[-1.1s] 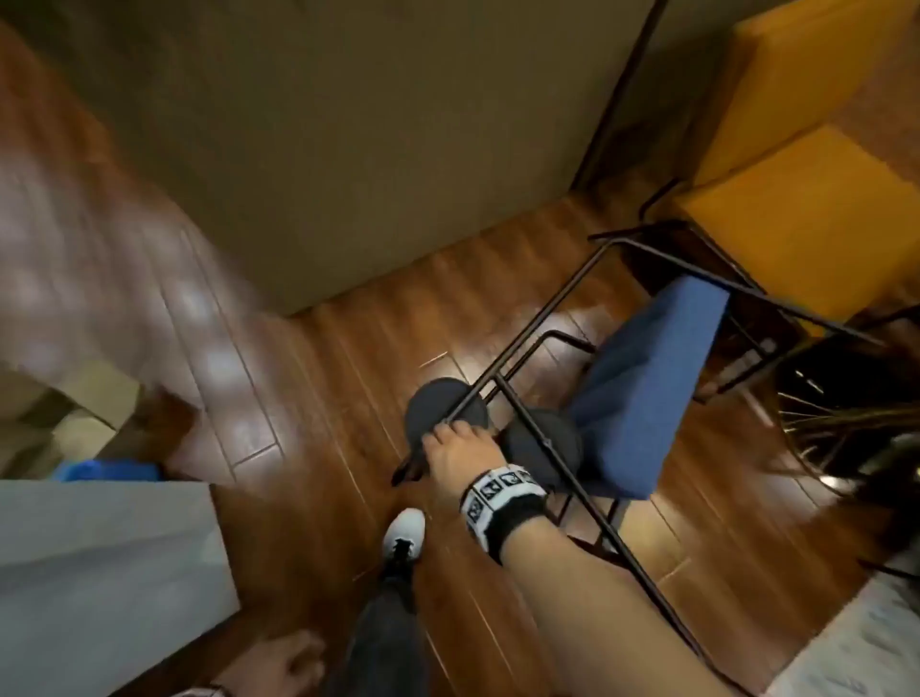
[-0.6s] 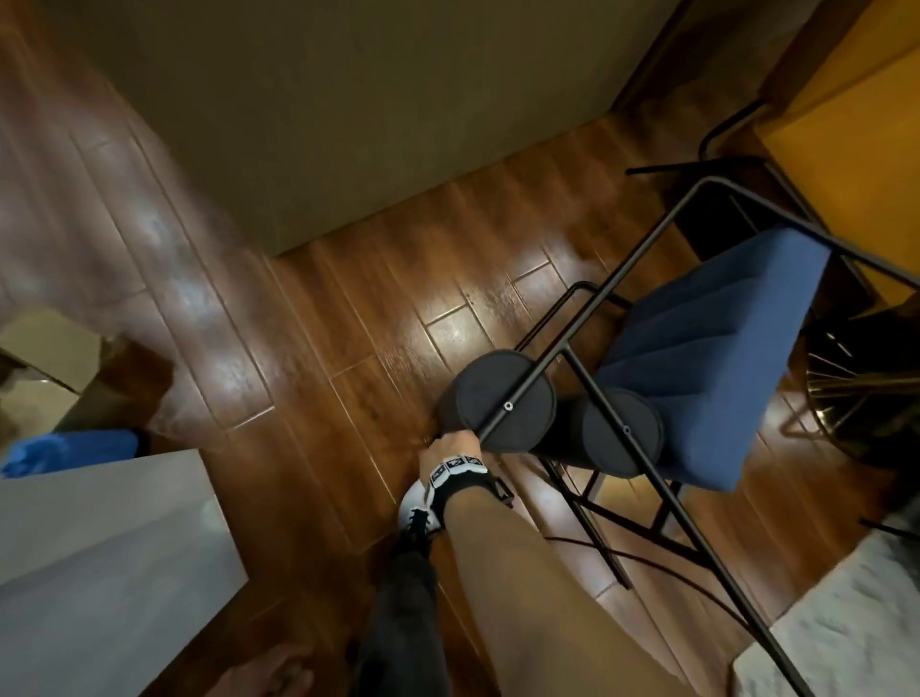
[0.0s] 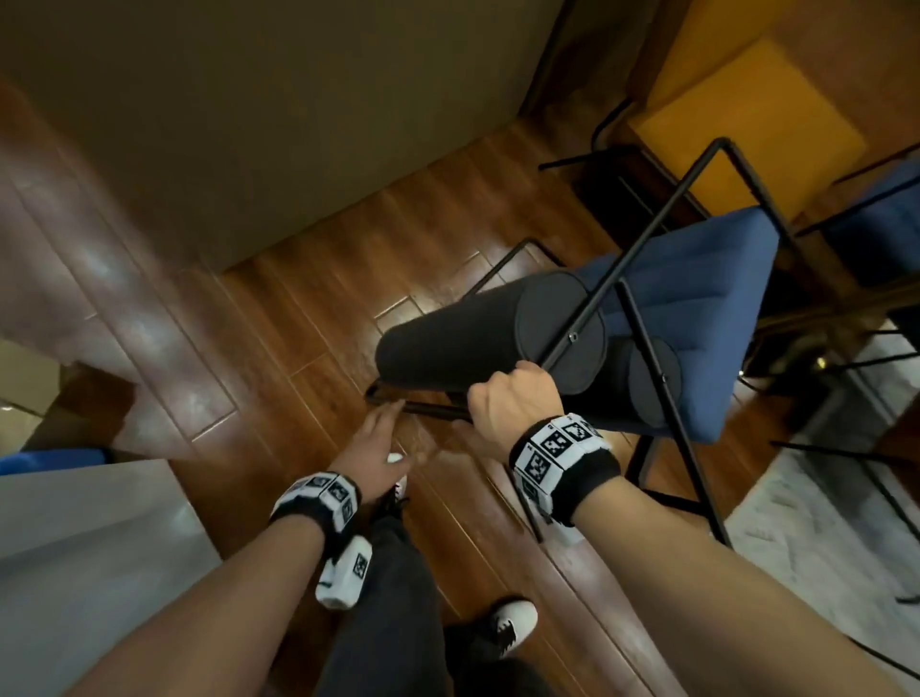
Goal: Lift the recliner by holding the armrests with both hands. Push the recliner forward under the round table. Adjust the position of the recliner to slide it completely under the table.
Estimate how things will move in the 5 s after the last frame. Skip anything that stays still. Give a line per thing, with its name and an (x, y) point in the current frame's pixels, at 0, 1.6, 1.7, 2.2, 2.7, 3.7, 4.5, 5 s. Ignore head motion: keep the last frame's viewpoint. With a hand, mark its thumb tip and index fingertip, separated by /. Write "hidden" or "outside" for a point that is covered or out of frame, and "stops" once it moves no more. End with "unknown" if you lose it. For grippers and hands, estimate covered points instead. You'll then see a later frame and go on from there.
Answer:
blue recliner chair with black frame and gray bolster: (632, 359) (841, 556) (835, 558) (853, 566) hidden hidden hidden hidden
left hand: (423, 455)/(399, 402) outside/(742, 660) outside/(737, 657) (751, 679)/(751, 641) unknown
right hand: (462, 403)/(481, 406) outside outside outside unknown

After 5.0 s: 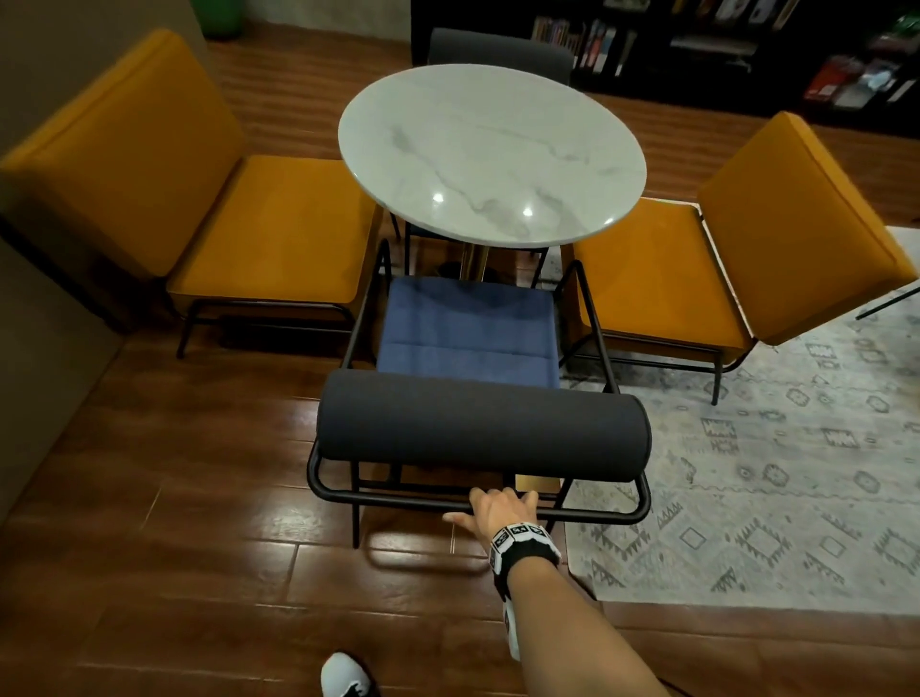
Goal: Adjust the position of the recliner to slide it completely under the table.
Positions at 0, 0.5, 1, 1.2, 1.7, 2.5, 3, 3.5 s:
blue recliner chair with black frame and gray bolster: hidden hidden (487, 362) (493, 362) (499, 389) (493, 375) stops

